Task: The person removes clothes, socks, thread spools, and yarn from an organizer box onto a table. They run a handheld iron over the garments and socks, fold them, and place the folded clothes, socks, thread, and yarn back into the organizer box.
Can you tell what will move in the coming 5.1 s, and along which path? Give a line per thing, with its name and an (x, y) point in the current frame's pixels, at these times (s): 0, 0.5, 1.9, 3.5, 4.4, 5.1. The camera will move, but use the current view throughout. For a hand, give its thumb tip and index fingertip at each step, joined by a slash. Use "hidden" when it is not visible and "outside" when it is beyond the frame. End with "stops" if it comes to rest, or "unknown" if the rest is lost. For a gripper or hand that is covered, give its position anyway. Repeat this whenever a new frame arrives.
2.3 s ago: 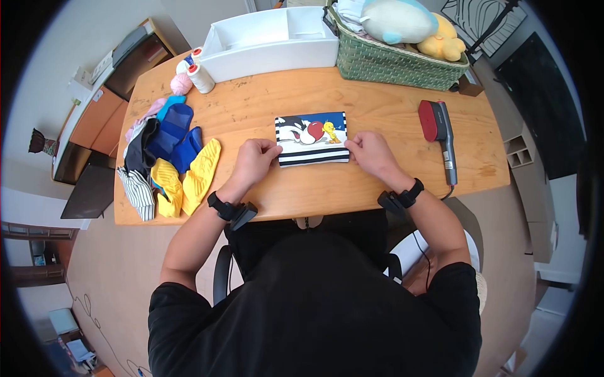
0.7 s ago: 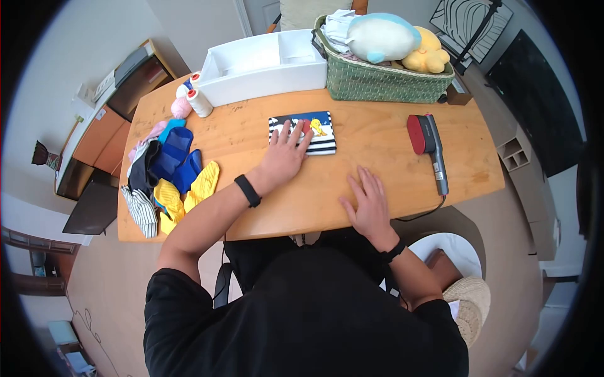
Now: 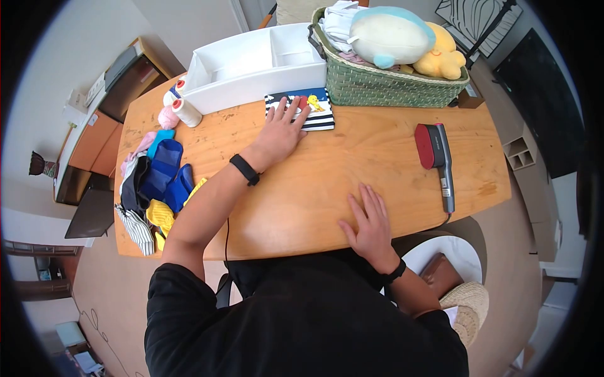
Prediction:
folded striped cartoon shirt: (299, 110) (250, 122) (217, 132) stops
black-and-white striped garment with orange patch: (136, 229) (136, 229) (138, 228) (283, 220) (173, 199) (185, 194)
dark grey garment: (135, 186) (135, 186) (135, 186) (135, 195) (140, 233) (140, 233)
left hand: (303, 131)/(307, 106) (251, 144)/(255, 118) (128, 221)/(128, 224) (145, 196)/(127, 196) (135, 203)/(117, 186) (146, 189)/(143, 194)
right hand: (341, 222)/(353, 194) (340, 222)/(351, 195) (346, 220)/(352, 197) (283, 195)/(266, 194) (187, 214)/(159, 179) (197, 210)/(175, 192)

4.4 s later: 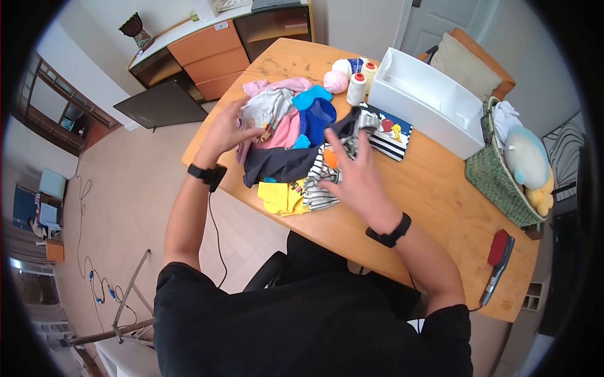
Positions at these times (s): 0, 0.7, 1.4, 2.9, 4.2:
black-and-white striped garment with orange patch: (332, 162) (330, 162) (295, 171) (319, 154) (319, 154)
pink T-shirt: (284, 131) (283, 131) (324, 40) (424, 277) (432, 246)
left hand: (261, 130)/(250, 99) (277, 126)/(268, 127) outside (391, 287)/(402, 285) (360, 248)/(367, 245)
right hand: (324, 182)/(332, 134) (324, 183)/(319, 152) (296, 177)/(296, 135) (458, 328)/(457, 325) (463, 315)/(464, 314)

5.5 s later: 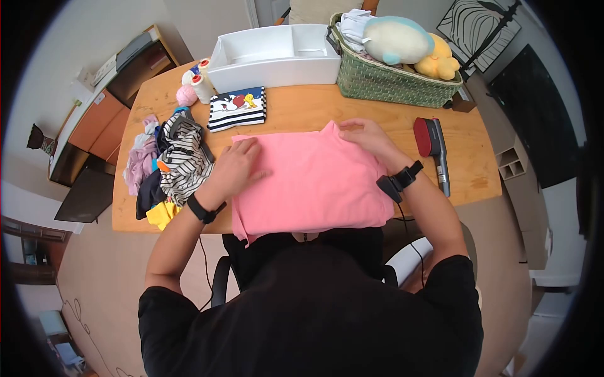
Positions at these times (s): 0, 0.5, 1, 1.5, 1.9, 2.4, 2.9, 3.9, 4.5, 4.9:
left hand: (269, 177)/(258, 147) (271, 179)/(260, 145) (269, 189)/(258, 151) (248, 219)/(242, 181) (236, 228)/(233, 198) (291, 243)/(283, 187) (303, 201)/(291, 147) (272, 213)/(257, 162) (278, 195)/(259, 145) (269, 188)/(258, 145)
right hand: (347, 136)/(342, 127) (364, 120)/(367, 105) (375, 167)/(380, 158) (387, 169)/(393, 156) (368, 204)/(367, 181) (330, 218)/(326, 177) (331, 168)/(333, 127) (339, 199)/(341, 158) (340, 187)/(349, 146) (392, 164)/(401, 140)

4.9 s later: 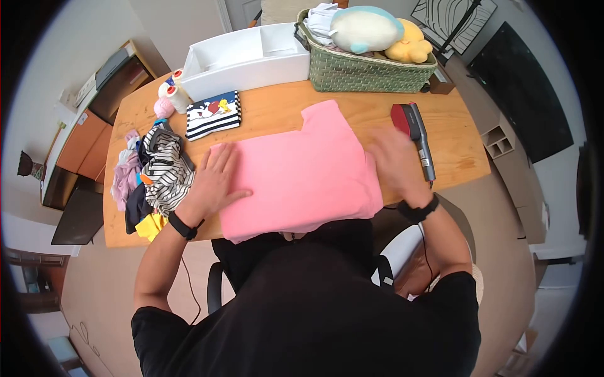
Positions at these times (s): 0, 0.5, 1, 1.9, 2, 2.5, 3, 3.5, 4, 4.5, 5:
grey and red handheld iron: (414, 132) (415, 134) (331, 120) (331, 112) (331, 112) (346, 110) (347, 140) (344, 151) (323, 155) (311, 150) (296, 158)
left hand: (250, 189)/(234, 148) (312, 110)/(299, 102) (308, 114)/(299, 102) (306, 114)/(300, 102) (306, 114)/(300, 102) (306, 114)/(300, 102) (313, 117)/(301, 101) (313, 117)/(301, 101) (314, 118)/(300, 101) (268, 140)/(268, 121) (232, 201)/(224, 161)
right hand: (371, 153)/(377, 127) (416, 149)/(420, 133) (341, 139)/(338, 103) (338, 129)/(336, 99) (338, 129)/(336, 99) (352, 127)/(350, 97) (356, 163)/(354, 130) (356, 173)/(353, 140) (338, 180)/(332, 146) (323, 173)/(317, 139) (300, 182)/(302, 145)

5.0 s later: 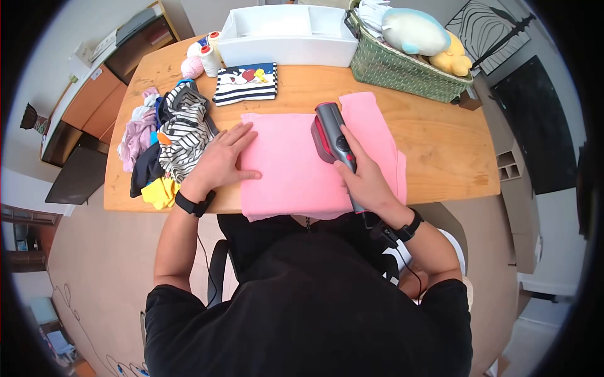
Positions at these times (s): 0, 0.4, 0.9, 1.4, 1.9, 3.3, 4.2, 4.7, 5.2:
grey and red handheld iron: (337, 141) (313, 129) (286, 125) (271, 141) (270, 154) (337, 154) (399, 145) (428, 134) (432, 133)
left hand: (257, 175)/(255, 131) (251, 171)/(250, 129) (246, 155)/(248, 126) (244, 149)/(248, 125) (243, 150)/(248, 126) (252, 174)/(257, 133) unknown
right hand: (337, 166)/(344, 129) (317, 153)/(321, 117) (297, 147)/(295, 113) (295, 161)/(281, 127) (299, 175)/(282, 142) (350, 186)/(346, 153) (405, 170)/(411, 143) (436, 145)/(436, 135) (398, 142)/(407, 134)

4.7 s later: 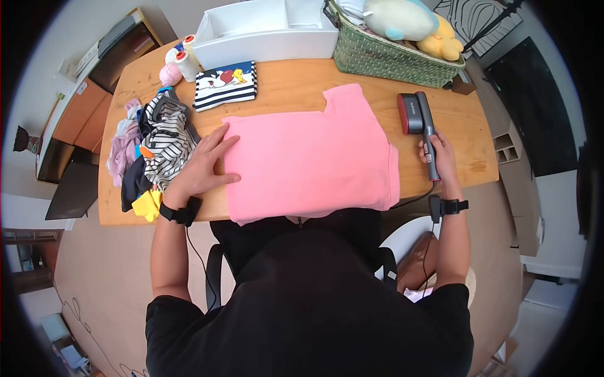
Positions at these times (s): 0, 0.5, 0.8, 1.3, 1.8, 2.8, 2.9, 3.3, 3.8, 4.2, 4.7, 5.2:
pink T-shirt: (309, 161) (309, 161) (309, 161) (305, 130) stops
grey and red handheld iron: (420, 123) (423, 122) (423, 122) (423, 122) (423, 122) (429, 125) (430, 126) (340, 140) (322, 144) (320, 147) (311, 148) (267, 147)
left hand: (236, 179)/(237, 137) (232, 139)/(233, 120) (232, 127)/(229, 120) (223, 80)/(223, 71) (273, 224)/(262, 168) (255, 194)/(240, 165) (254, 194)/(239, 166) (255, 191)/(239, 168) (248, 189)/(236, 173) (248, 189)/(235, 173) (247, 189)/(236, 173) (243, 191)/(235, 185)
right hand: (429, 134)/(429, 124) (388, 135)/(397, 125) (371, 127)/(379, 123) (368, 83)/(378, 73) (348, 177)/(348, 145) (431, 138)/(430, 142) (433, 137)/(433, 141) (349, 168)/(353, 151) (336, 156)/(333, 160) (333, 158)/(321, 170) (326, 160)/(316, 172) (281, 156)/(277, 170)

